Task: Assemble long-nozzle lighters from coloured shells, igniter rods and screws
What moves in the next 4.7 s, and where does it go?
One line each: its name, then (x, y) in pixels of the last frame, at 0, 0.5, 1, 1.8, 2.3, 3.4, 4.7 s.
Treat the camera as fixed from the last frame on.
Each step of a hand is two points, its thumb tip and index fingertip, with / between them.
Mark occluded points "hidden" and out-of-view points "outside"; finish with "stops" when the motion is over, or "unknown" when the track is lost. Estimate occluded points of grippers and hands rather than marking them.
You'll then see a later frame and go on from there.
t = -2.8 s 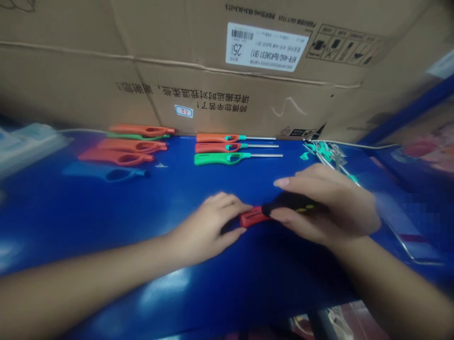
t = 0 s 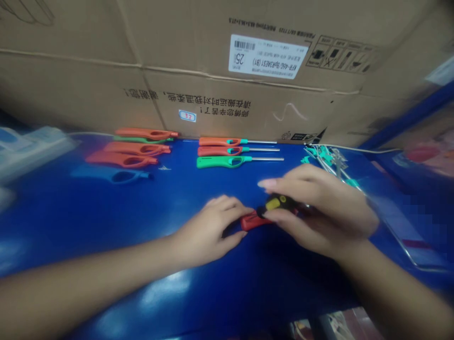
red long-nozzle lighter: (257, 221) (255, 220) (271, 217) (253, 222) (275, 221) (272, 218) (225, 152)
black and yellow screwdriver: (277, 203) (279, 213) (276, 194) (282, 212) (281, 212) hidden (322, 162)
left hand: (244, 233)/(257, 219) (244, 232)/(257, 218) (245, 233)/(255, 220) (247, 231)/(257, 216) (246, 230)/(254, 220) (246, 231)/(249, 225) (207, 157)/(206, 148)
right hand: (268, 211)/(259, 190) (278, 216)/(261, 194) (289, 200)/(265, 168) (277, 221)/(259, 198) (260, 225)/(255, 202) (259, 220)/(248, 194) (295, 170)/(289, 165)

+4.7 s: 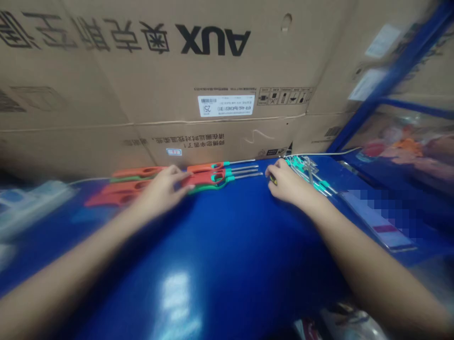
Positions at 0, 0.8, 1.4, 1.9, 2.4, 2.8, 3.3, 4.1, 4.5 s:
black and yellow screwdriver: (272, 178) (266, 170) (266, 170) (270, 180) stops
blue lighter shell cover half: (102, 214) (102, 214) (102, 214) (138, 219) (173, 224) (201, 228) (208, 231) (212, 211) (212, 218)
blue lighter shell base half: hidden hidden hidden hidden hidden (202, 233) (209, 238) (216, 221) (221, 250)
left hand: (194, 184)/(193, 176) (199, 172)/(197, 162) (200, 194)/(215, 180) (160, 213)/(163, 210) (127, 221)/(121, 225) (202, 242)/(201, 238) (199, 241)/(209, 220) (196, 233)/(200, 211) (198, 235)/(202, 212)
right hand: (272, 182)/(267, 178) (271, 186)/(265, 177) (269, 186)/(263, 176) (263, 198)/(255, 196) (255, 203)/(252, 207) (233, 233)/(219, 225) (234, 238)/(234, 236) (243, 200)/(249, 207) (244, 233)/(254, 235)

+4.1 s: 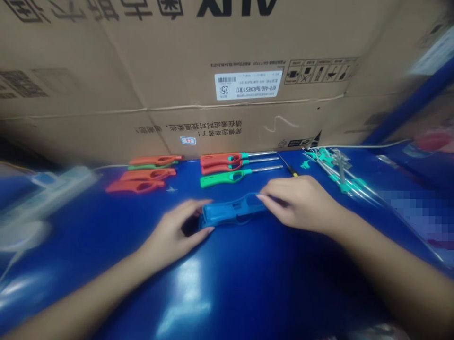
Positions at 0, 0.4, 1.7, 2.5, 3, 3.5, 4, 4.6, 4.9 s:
blue lighter shell base half: (231, 216) (235, 247) (238, 227) (231, 226) (223, 224) stops
metal igniter rod with wires and green tip: hidden hidden hidden hidden (301, 159) (249, 207) (245, 219) (248, 222) (249, 224)
left hand: (210, 227)/(214, 204) (212, 228)/(216, 205) (211, 237)/(223, 223) (211, 238)/(222, 222) (205, 233)/(213, 220) (209, 230)/(210, 212) (207, 227)/(203, 224) (208, 227)/(213, 222) (211, 230)/(216, 221)
right hand: (262, 196)/(268, 203) (260, 231)/(273, 235) (271, 179)/(271, 178) unknown

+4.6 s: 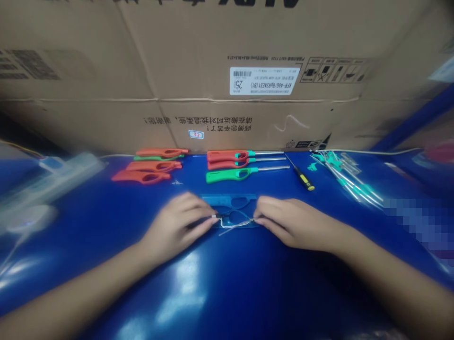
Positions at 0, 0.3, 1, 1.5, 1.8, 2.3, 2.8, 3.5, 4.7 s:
left hand: (214, 222)/(219, 217) (216, 225)/(222, 216) (219, 231)/(226, 217) (220, 232)/(229, 217) (219, 235)/(231, 218) (219, 231)/(229, 225) (221, 227)/(229, 222) (220, 231)/(231, 227) (215, 235)/(237, 225)
right hand: (259, 221)/(259, 225) (258, 225)/(257, 226) (260, 223)/(258, 227) (257, 222)/(254, 222) (251, 233)/(246, 228) (253, 234)/(254, 233) (249, 233)/(251, 232) (248, 233)/(252, 231) (252, 229)/(255, 230)

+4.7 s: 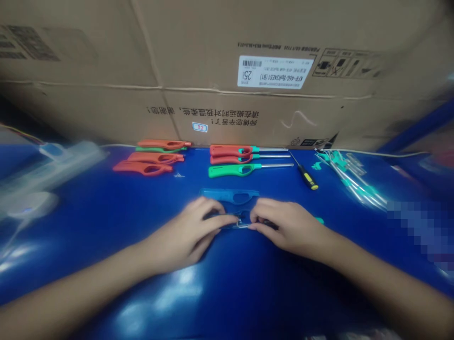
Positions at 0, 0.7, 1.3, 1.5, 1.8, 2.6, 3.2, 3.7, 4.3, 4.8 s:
left hand: (216, 229)/(239, 220) (213, 232)/(241, 227) (212, 232)/(239, 229) (212, 233)/(238, 231) (213, 232)/(242, 227) (215, 231)/(241, 226) (215, 231)/(240, 226) (216, 232)/(240, 227) (223, 232)/(239, 216) (223, 233)/(241, 220)
right hand: (253, 225)/(257, 226) (259, 222)/(256, 222) (255, 224)/(250, 225) (254, 224)/(252, 227) (255, 221)/(251, 226) (254, 222)/(252, 227) (253, 223)/(249, 227) (254, 220)/(250, 225) (251, 216)/(248, 219) (252, 216)/(249, 220)

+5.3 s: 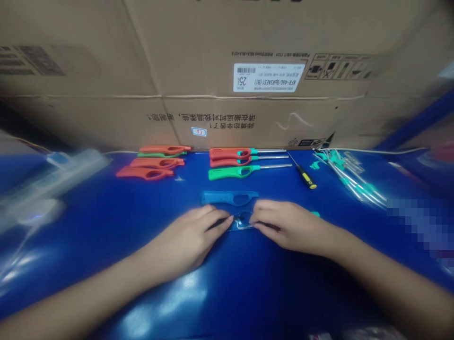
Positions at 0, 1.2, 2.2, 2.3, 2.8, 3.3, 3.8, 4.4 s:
metal igniter rod with wires and green tip: (253, 224) (272, 221) stops
small green plastic trigger: (315, 165) (315, 165) (272, 191) (273, 191) (273, 194) (258, 197) (244, 223) (242, 220)
right hand: (257, 226)/(251, 230) (320, 175)/(307, 160) (273, 186)/(269, 186) (273, 187)/(270, 183) (275, 198)/(272, 191) (266, 204)/(268, 205) (254, 226)/(255, 228) (252, 225)/(254, 226)

